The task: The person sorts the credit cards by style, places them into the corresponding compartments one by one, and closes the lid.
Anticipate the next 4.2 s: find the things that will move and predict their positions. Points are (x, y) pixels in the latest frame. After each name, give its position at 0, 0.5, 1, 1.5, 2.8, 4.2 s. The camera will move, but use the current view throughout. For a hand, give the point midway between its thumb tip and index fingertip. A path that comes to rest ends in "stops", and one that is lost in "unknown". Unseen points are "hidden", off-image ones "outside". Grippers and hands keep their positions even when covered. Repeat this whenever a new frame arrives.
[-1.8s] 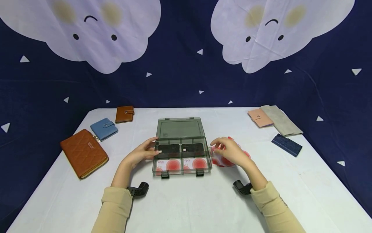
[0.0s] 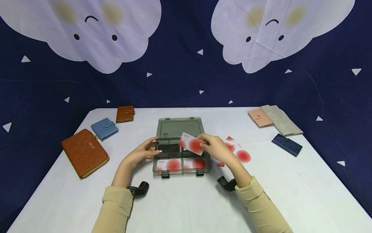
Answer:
white card with red circles: (192, 144) (172, 164) (169, 164) stops
white card with red circles: (219, 162) (219, 162) (219, 162) (219, 162) (222, 155) (195, 160)
right hand: (198, 144) (180, 157) (177, 161) (183, 155) (223, 148) (198, 154)

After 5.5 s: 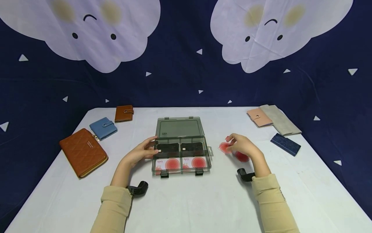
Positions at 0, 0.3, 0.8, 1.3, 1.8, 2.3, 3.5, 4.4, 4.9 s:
white card with red circles: (241, 156) (240, 154) (240, 152) (225, 137) (184, 150) (168, 164) stops
white card with red circles: (226, 146) (226, 146) (226, 146) (226, 146) (226, 146) (226, 146) (226, 145) (225, 141) (204, 141)
right hand: (228, 146) (240, 152) (243, 154) (227, 135) (192, 145) (178, 160) (224, 142) (230, 139) (209, 138)

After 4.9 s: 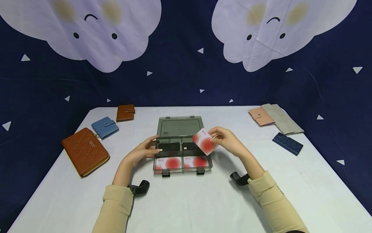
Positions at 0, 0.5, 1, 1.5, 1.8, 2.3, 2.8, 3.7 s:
white card with red circles: (205, 141) (196, 161) stops
translucent green card box with hinged lid: (182, 146) (182, 146) (182, 146) (182, 146) (182, 142) (182, 144) (183, 153) (183, 153)
right hand: (210, 137) (197, 156) (200, 137) (203, 125) (201, 119) (205, 122) (203, 165) (199, 176)

